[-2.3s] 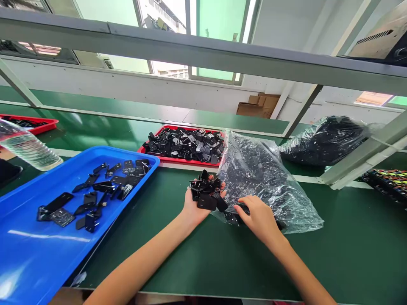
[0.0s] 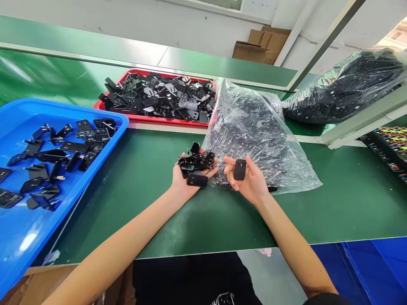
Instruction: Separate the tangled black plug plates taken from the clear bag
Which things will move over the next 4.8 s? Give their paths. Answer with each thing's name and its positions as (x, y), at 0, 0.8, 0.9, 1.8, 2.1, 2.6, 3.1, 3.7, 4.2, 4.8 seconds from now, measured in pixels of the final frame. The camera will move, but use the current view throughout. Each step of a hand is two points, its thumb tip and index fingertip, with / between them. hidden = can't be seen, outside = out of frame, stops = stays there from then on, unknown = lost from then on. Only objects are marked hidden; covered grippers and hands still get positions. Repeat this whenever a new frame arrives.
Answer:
black plug plate: (240, 169) (233, 173) (233, 172) (236, 178) (236, 178) (236, 178) (240, 173) stops
black plug plate: hidden hidden hidden hidden hidden (214, 169) (221, 165) stops
right hand: (245, 155)/(225, 159) (240, 163)/(222, 156) (250, 154)/(224, 154) (233, 167)/(224, 168) (204, 190)/(202, 181) (220, 174)/(220, 180) (226, 169)/(226, 173) stops

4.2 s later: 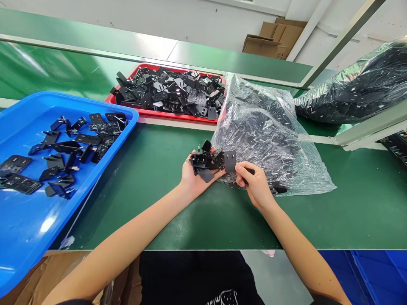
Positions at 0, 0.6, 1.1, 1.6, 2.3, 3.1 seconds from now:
black plug plate: (230, 162) (229, 163) (229, 164) (222, 167) (223, 167) (236, 162)
right hand: (235, 166)/(234, 170) (235, 166)/(235, 172) (235, 166)/(235, 173) (231, 170)/(229, 175) (232, 170)/(230, 176) (245, 159)/(243, 164)

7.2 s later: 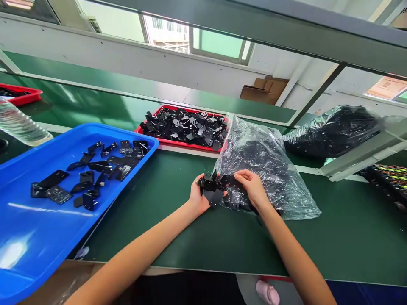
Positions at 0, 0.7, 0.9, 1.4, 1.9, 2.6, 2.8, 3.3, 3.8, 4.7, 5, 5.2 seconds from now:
black plug plate: (229, 180) (232, 186) (232, 187) (230, 190) (228, 175) hidden hidden hidden hidden hidden hidden hidden
black plug plate: hidden hidden hidden hidden hidden hidden hidden hidden (227, 182) (229, 183) (227, 200) (222, 202)
right hand: (234, 175)/(235, 176) (236, 184)/(237, 180) (236, 184)/(237, 182) (234, 185)/(235, 181) (227, 169)/(226, 168) (226, 180)/(224, 180) (228, 183)/(225, 184) (229, 188)/(222, 189) (227, 187)/(231, 196) (231, 185)/(231, 187) (228, 200)/(232, 204) (222, 197)/(227, 199)

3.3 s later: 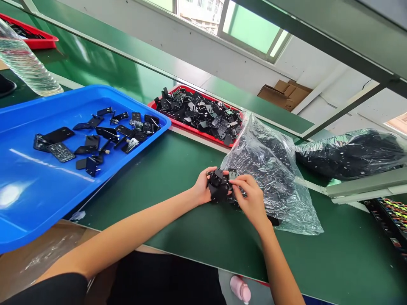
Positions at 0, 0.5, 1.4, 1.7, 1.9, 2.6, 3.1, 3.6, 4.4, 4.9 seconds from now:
black plug plate: hidden (233, 179) (236, 181) (232, 197) (227, 198) (235, 180) (248, 176) (241, 180) stops
right hand: (236, 186)/(228, 185) (233, 184)/(234, 193) (238, 183)/(237, 185) (233, 197)/(236, 202) (229, 194)/(233, 196) (238, 177)/(237, 173) (257, 173)/(249, 184) (250, 174)/(246, 187) stops

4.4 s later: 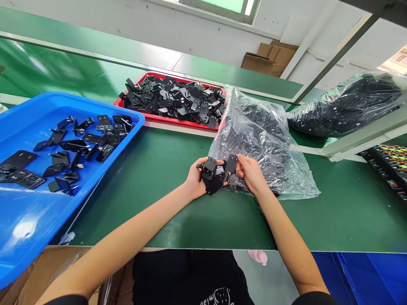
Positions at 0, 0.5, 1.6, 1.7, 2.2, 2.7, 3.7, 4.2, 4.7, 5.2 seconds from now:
left hand: (209, 159)/(223, 162) (210, 160)/(224, 161) (209, 159)/(223, 160) (209, 159)/(223, 160) (209, 159)/(222, 161) (207, 158)/(220, 161) (203, 160)/(216, 163) (211, 163)/(218, 169) (212, 162)/(222, 167) (213, 162)/(224, 167)
right hand: (238, 153)/(239, 169) (237, 155)/(239, 170) (228, 165)/(230, 168) (229, 164)/(230, 168) (231, 161)/(232, 171) (231, 163)/(230, 167) (213, 130)/(210, 127) (207, 181)/(207, 163) (229, 167)/(225, 162) (230, 169)/(224, 162)

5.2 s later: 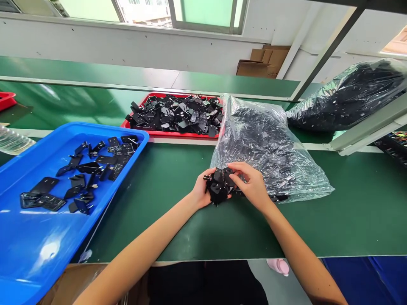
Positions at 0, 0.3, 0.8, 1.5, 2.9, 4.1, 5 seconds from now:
black plug plate: (228, 177) (230, 177) (236, 175) (234, 173) (239, 195) (242, 179) (250, 191)
right hand: (233, 175)/(226, 169) (234, 171)/(234, 175) (238, 168)/(238, 172) (238, 169)/(238, 170) (230, 187)/(237, 190) (247, 161)/(239, 164) (233, 176)/(236, 184)

